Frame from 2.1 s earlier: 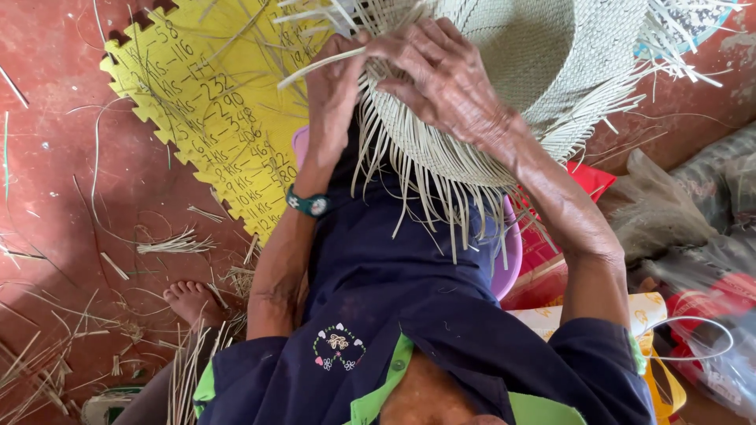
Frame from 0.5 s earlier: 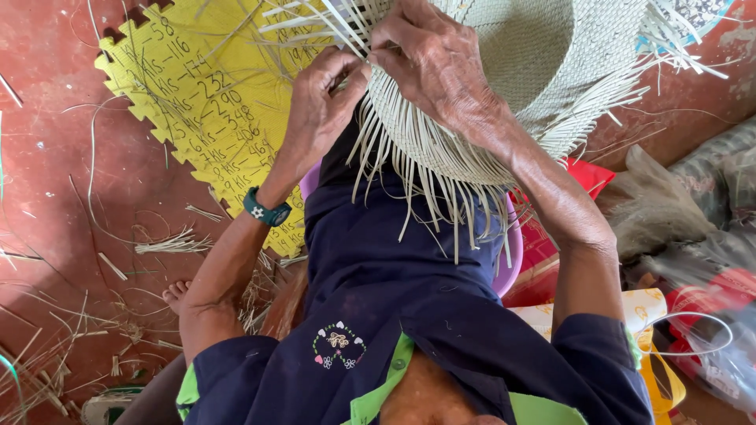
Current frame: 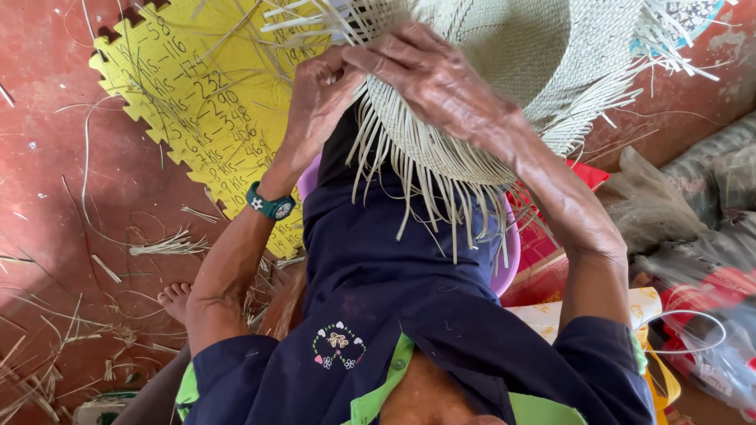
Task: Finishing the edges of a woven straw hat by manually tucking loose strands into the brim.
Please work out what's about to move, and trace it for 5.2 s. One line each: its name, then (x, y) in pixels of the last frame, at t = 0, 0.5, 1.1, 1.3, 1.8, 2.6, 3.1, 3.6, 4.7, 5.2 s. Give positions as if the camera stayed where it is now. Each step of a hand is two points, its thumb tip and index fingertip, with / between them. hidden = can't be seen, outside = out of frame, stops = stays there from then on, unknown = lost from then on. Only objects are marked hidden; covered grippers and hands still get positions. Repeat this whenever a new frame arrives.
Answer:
left hand: (365, 63)/(350, 86) (358, 66)/(362, 71) (362, 59)/(360, 67) (357, 56)/(357, 69) (353, 67)/(366, 72) (370, 58)/(364, 78) (370, 58)/(374, 53) (370, 61)/(368, 63) (352, 31)/(346, 35) (349, 74)/(350, 79)
right hand: (388, 64)/(354, 43) (364, 68)/(364, 65) (358, 30)/(361, 28) (360, 38)/(367, 50) (381, 70)/(374, 63) (364, 21)/(362, 20) (371, 41)/(359, 44) (402, 108)/(388, 100) (362, 107)/(387, 73) (379, 92)/(391, 96)

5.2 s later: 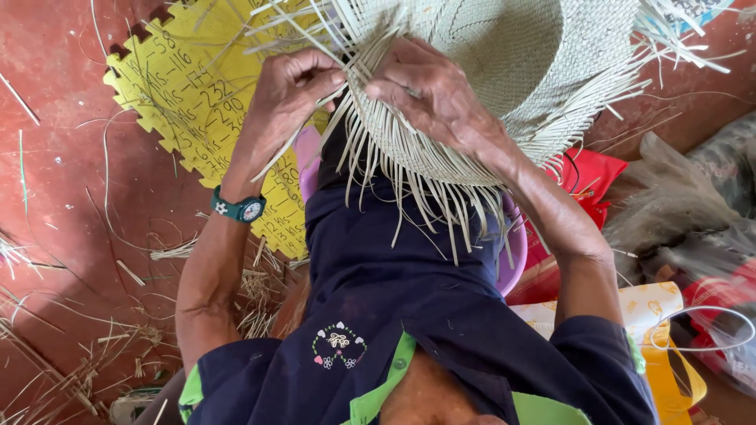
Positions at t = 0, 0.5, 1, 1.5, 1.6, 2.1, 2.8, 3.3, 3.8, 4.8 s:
left hand: (344, 79)/(345, 85) (342, 84)/(340, 85) (346, 77)/(341, 92) (350, 74)/(347, 84) (350, 73)/(344, 83) (353, 70)/(358, 73) (352, 70)/(349, 75) (356, 71)/(357, 79) (352, 67)/(357, 68) (361, 63)/(344, 98)
right hand: (372, 98)/(386, 100) (382, 49)/(372, 66) (376, 49)/(378, 61) (358, 60)/(348, 60) (348, 62)/(353, 65) (365, 80)/(353, 78) (348, 66)/(356, 59) (376, 19)/(351, 44) (349, 36)/(350, 38) (390, 136)/(394, 129)

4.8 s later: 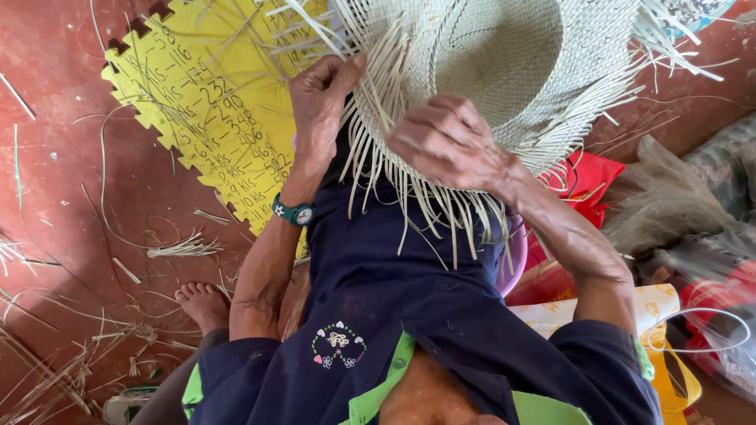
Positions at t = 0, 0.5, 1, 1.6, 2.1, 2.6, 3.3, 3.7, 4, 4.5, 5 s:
left hand: (362, 62)/(345, 97) (364, 68)/(359, 60) (347, 67)/(336, 77) (340, 75)/(338, 78) (340, 77)/(337, 82) (336, 84)/(336, 85) (336, 76)/(338, 84) (343, 70)/(341, 87) (342, 73)/(341, 82) (340, 79)/(350, 79) (350, 70)/(346, 81)
right hand: (390, 136)/(394, 129) (372, 67)/(350, 50) (373, 75)/(357, 73) (351, 100)/(346, 73) (351, 81)/(370, 72) (355, 76)/(372, 78) (354, 47)/(367, 58) (430, 25)/outside (366, 64)/(336, 49) (359, 66)/(350, 71) (350, 20)/(351, 44)

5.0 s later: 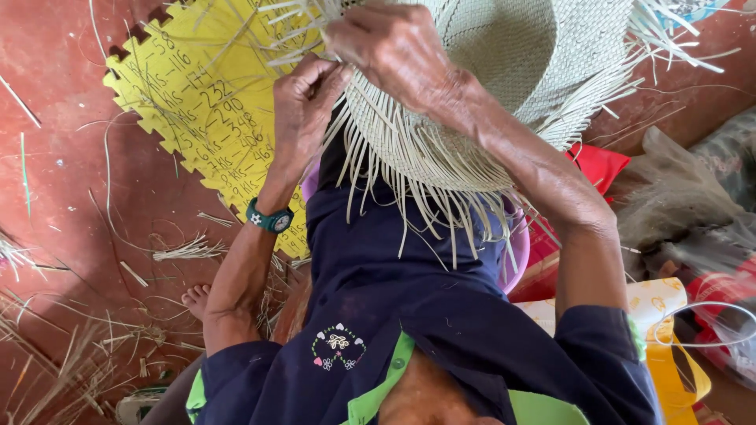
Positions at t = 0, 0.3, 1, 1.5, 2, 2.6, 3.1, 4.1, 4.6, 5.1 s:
left hand: (347, 72)/(344, 83) (347, 70)/(347, 73) (352, 72)/(351, 81) (353, 69)/(354, 62) (344, 72)/(348, 73) (351, 70)/(342, 66) (337, 49)/(336, 57) (332, 72)/(337, 81) (343, 70)/(341, 78) (344, 69)/(344, 72)
right hand: (346, 22)/(348, 46) (338, 52)/(356, 52) (344, 11)/(333, 26) (349, 39)/(345, 31) (367, 72)/(357, 74) (357, 67)/(342, 48) (344, 95)/(364, 76) (362, 51)/(360, 63) (356, 44)/(360, 57) (391, 46)/(369, 25)

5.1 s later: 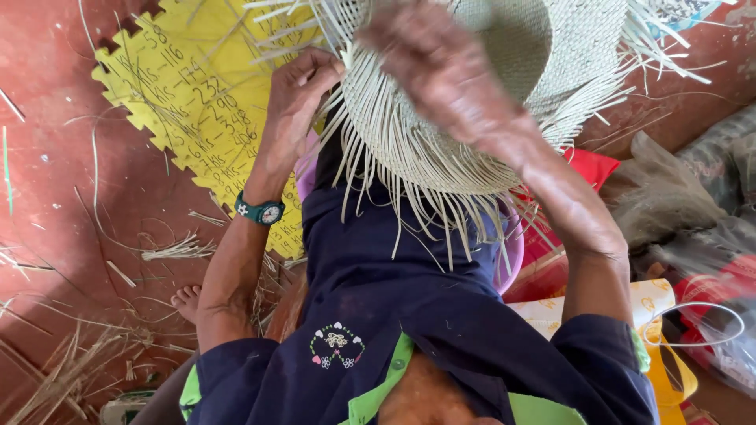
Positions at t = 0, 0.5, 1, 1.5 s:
left hand: (342, 68)/(342, 70) (328, 60)/(329, 67) (341, 64)/(346, 70) (338, 62)/(338, 63)
right hand: (390, 46)/(368, 24) (334, 48)/(345, 50) (347, 45)/(344, 54) (339, 43)/(354, 45)

